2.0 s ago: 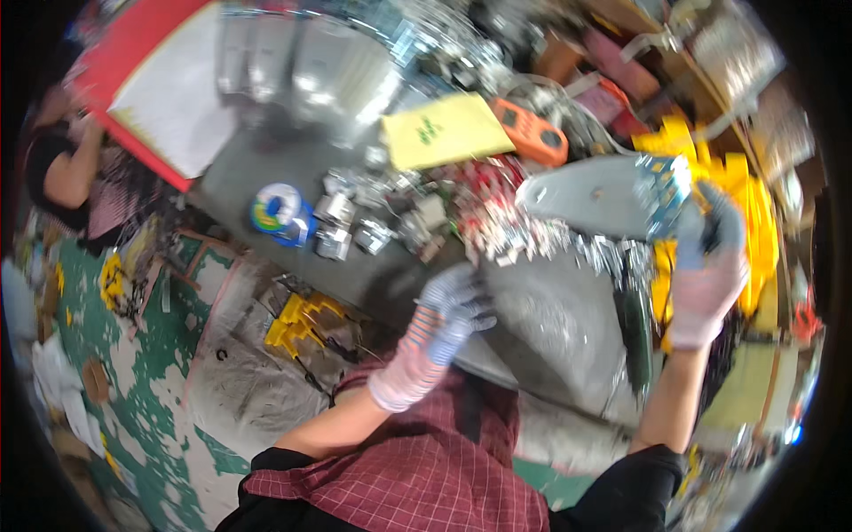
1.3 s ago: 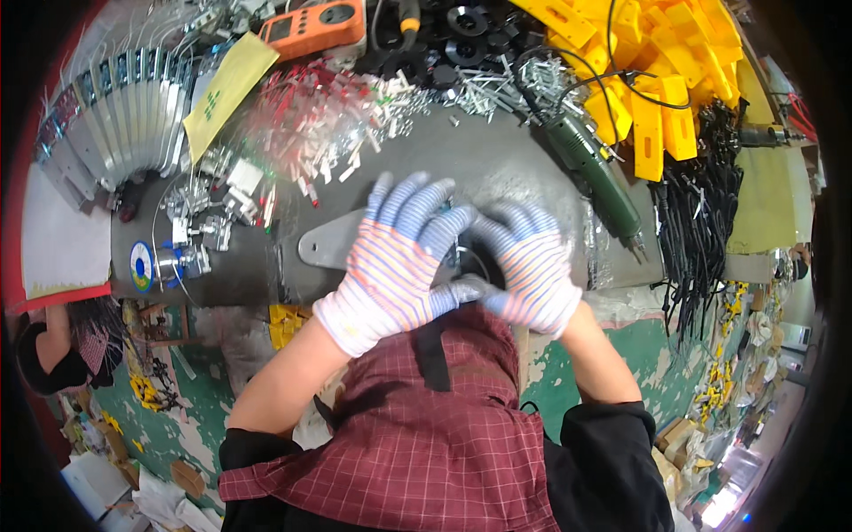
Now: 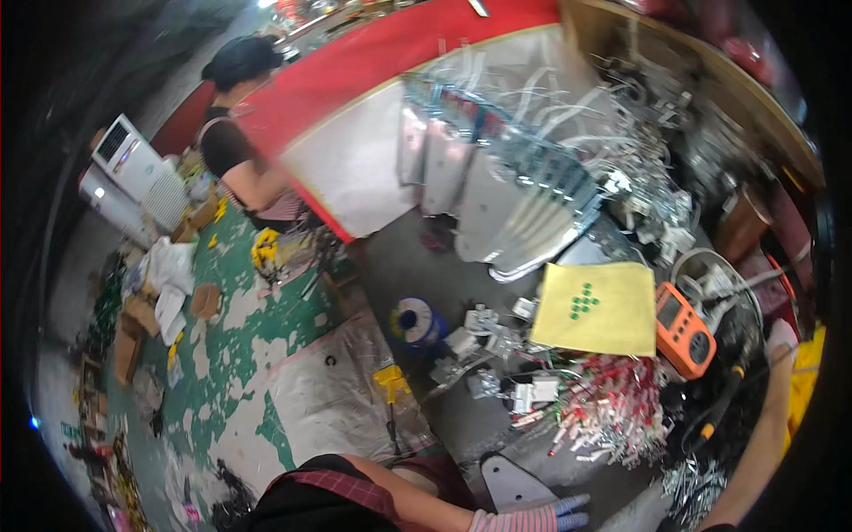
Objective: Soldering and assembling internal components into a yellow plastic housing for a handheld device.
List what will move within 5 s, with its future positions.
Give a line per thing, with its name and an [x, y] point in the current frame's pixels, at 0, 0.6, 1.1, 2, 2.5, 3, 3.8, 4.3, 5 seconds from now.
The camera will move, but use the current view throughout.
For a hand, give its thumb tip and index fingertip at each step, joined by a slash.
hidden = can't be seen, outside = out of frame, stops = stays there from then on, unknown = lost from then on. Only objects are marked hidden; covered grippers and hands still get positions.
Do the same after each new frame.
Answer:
grey metal heating plate with white wires: [519, 489] [528, 486] [521, 489] [535, 519] [533, 520] [525, 515] [526, 513] [517, 506] [524, 522]
black rectangular gasket frame: hidden hidden outside outside outside [544, 531] outside outside outside
left hand: outside outside outside outside/[560, 523] outside/[581, 520] outside/[572, 508] outside/[580, 519] outside/[575, 522] outside
right hand: [770, 329]/[773, 324] [780, 358]/[784, 353] outside outside outside outside/[546, 527] unknown

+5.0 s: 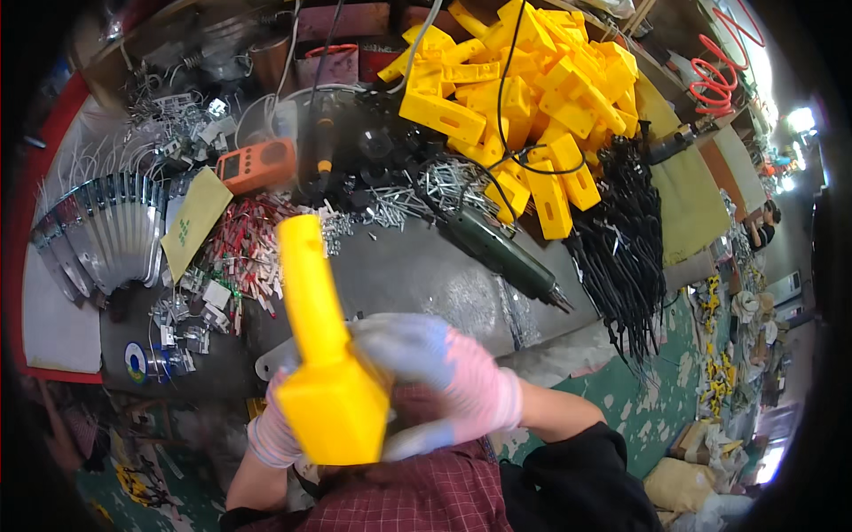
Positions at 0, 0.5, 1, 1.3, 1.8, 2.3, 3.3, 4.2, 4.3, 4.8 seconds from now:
grey metal heating plate with white wires: [282, 359] [337, 355] [337, 355] [337, 355] [337, 355] [337, 355] [337, 355] [337, 355] [337, 355] [310, 352]
yellow plastic handle housing: [330, 392] [207, 364] [267, 327] [316, 316] [316, 308] [362, 328] [350, 295] [424, 322] [432, 324] [407, 323]
yellow plastic handle housing: hidden [565, 300] [554, 219] [560, 255] stops
long silver screws: hidden hidden hidden hidden [479, 173] [413, 292] [349, 335] [388, 330] [391, 330] [369, 317]
left hand: [356, 381]/[362, 350] [243, 362]/[248, 327] [250, 354]/[254, 310] [296, 355]/[275, 314] [317, 353]/[295, 325] [338, 366]/[318, 332] [339, 350]/[316, 316] [367, 331]/[330, 259] [384, 375]/[327, 277] [394, 381]/[355, 293]
right hand: [389, 441]/[354, 342] [537, 353]/[558, 255] [544, 224]/[555, 207] [453, 195]/[458, 183] [463, 181]/[464, 178] [401, 308]/[399, 291] [359, 352]/[366, 337] [451, 354]/[444, 291] [454, 350]/[454, 296] [420, 333]/[419, 297]

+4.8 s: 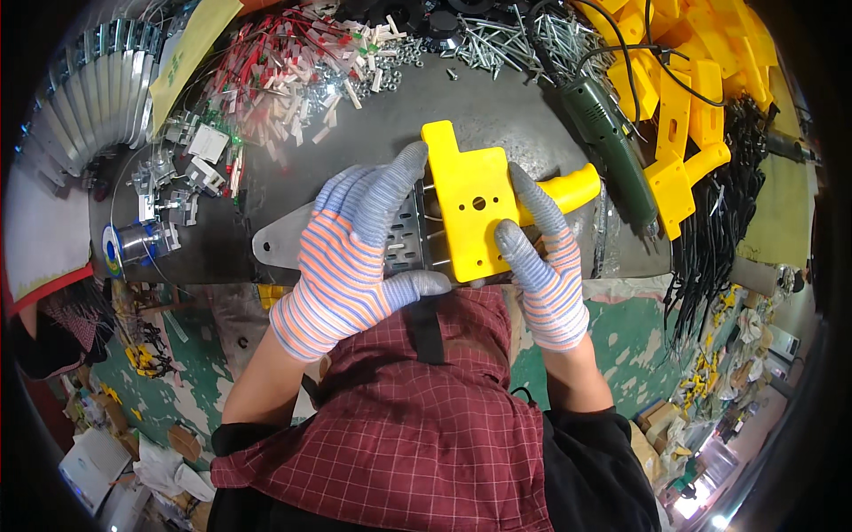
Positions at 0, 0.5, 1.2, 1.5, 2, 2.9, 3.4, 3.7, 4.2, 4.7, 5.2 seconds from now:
yellow plastic handle housing: [482, 209] [469, 215] [472, 217] [471, 217] [467, 215] [461, 213] [456, 212] [468, 206] [459, 215] stops
green electric screwdriver: [610, 153] [610, 153] [610, 153] [610, 153] [603, 131] [634, 243] [627, 245] [629, 238] [625, 241] [628, 240] [632, 245]
left hand: [447, 290]/[421, 150] [451, 285]/[444, 165] [453, 283]/[454, 176] [449, 277]/[456, 183] [440, 282]/[448, 199] [435, 276]/[442, 196] [431, 274]/[436, 195] [438, 270]/[449, 184] [367, 88]/[377, 70] [381, 92]/[382, 77] [395, 265]/[386, 260]
right hand: [500, 230]/[506, 176] [493, 282]/[520, 234] [498, 285]/[507, 264] [486, 293]/[499, 261] [608, 172]/[620, 102] [694, 230]/[673, 203] [686, 233]/[666, 217] [688, 228]/[667, 208] [691, 232]/[667, 191] [694, 232]/[669, 192] [700, 238]/[680, 196]

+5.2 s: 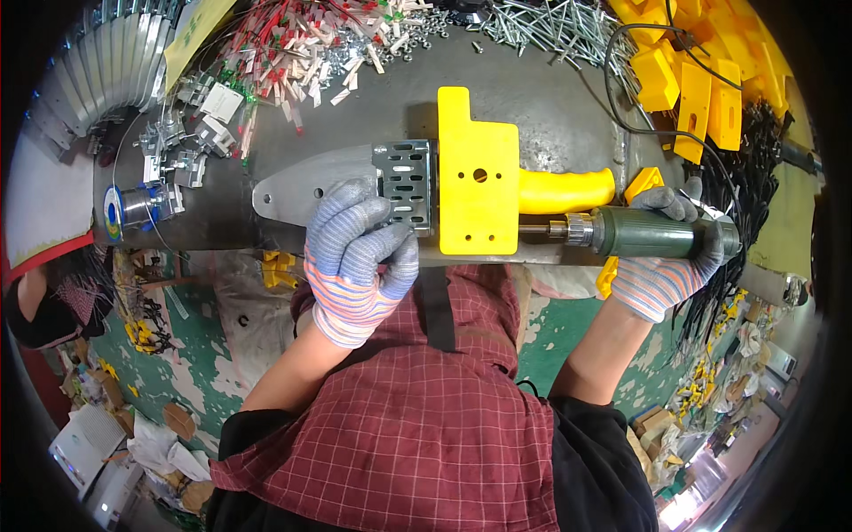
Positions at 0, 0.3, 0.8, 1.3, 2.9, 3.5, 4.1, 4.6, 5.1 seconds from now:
green electric screwdriver: [650, 234] [650, 237] [647, 239] [650, 240] [642, 181] stops
left hand: [408, 238]/[399, 230] [412, 236]/[402, 232] [416, 235]/[406, 230] [420, 234]/[417, 223] [427, 46]/[421, 41] [419, 51]/[410, 37] [390, 164]/[386, 150] [394, 174]/[395, 148] [392, 171]/[402, 143]
right hand: [717, 232]/[697, 190] [719, 242]/[699, 199] [720, 251]/[702, 202] [721, 253]/[704, 204] [705, 169]/[681, 146] [706, 161]/[681, 144] [714, 176]/[687, 151] stops

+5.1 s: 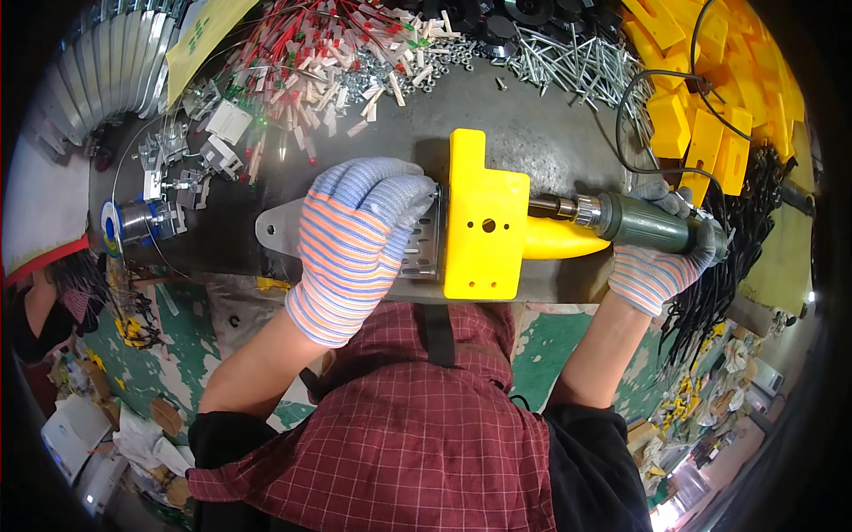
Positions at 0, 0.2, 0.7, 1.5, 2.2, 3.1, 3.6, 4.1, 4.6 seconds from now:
grey metal heating plate with white wires: [339, 229] [339, 229] [346, 224] [363, 255] [314, 255] stops
black rectangular gasket frame: [442, 234] [442, 234] [446, 227] [429, 249] stops
yellow plastic handle housing: [489, 233] [489, 233] [492, 225] [480, 245] stops
green electric screwdriver: [650, 223] [651, 223] [711, 239] [616, 114] [626, 131] stops
red indicator light with wires: hidden hidden hidden hidden hidden hidden [240, 103] [326, 141] [316, 149]
green indicator light with wires: hidden hidden hidden hidden hidden hidden [363, 69] [418, 129] [634, 187]
left hand: [407, 209]/[420, 183] [411, 207]/[426, 184] [414, 262]/[408, 201] [400, 227]/[391, 199] [481, 310]/[494, 295] [237, 136]/[230, 122] [239, 143]/[230, 111] [291, 168]/[282, 153] [427, 246]/[434, 213]
right hand: [710, 227]/[691, 198] [709, 223]/[691, 196] [768, 232]/[743, 187] [606, 140]/[634, 97] [527, 221]/[537, 205] [391, 26]/[404, 12] [373, 59]/[365, 68] [446, 136]/[436, 140] [587, 215]/[551, 173]

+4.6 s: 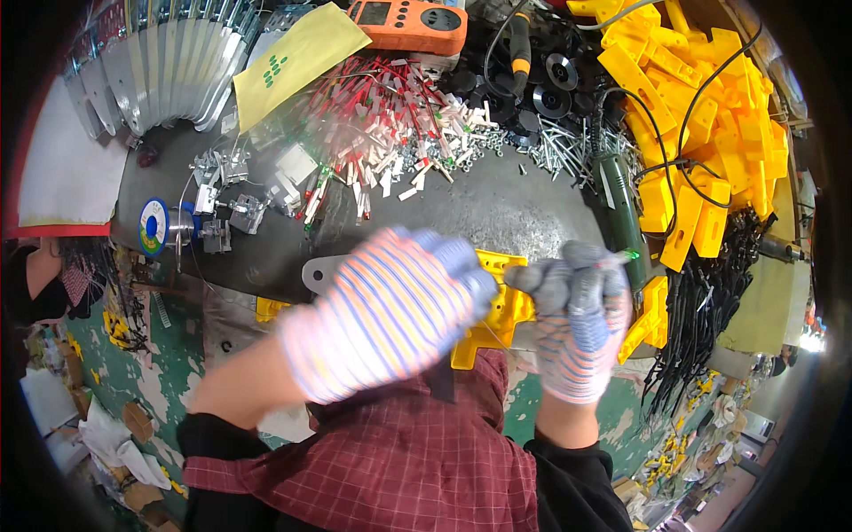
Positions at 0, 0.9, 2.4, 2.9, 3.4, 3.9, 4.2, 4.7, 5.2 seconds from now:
grey metal heating plate with white wires: [326, 274] [326, 274] [326, 274] [359, 283] [362, 284] [360, 285] [359, 287] [358, 288] [356, 281]
red indicator light with wires: [392, 215] [388, 233] [472, 298] [528, 277] [519, 256] [530, 258] [536, 274] [531, 276] [529, 266]
green indicator light with wires: [615, 259] [521, 282] hidden hidden hidden hidden hidden hidden hidden
left hand: [458, 298]/[465, 273] [312, 239]/[319, 184] [440, 319]/[454, 319] [483, 335]/[469, 285] [477, 332]/[474, 289] [479, 332]/[478, 292] [478, 331]/[478, 294] [478, 331]/[478, 294] [477, 331]/[477, 281]
right hand: [580, 280]/[557, 249] [526, 288]/[529, 277] [500, 336]/[491, 290] [539, 320]/[540, 305] [535, 286]/[533, 265] [519, 286]/[522, 269] [523, 296]/[514, 272] [523, 288]/[519, 269] [527, 279]/[533, 256]

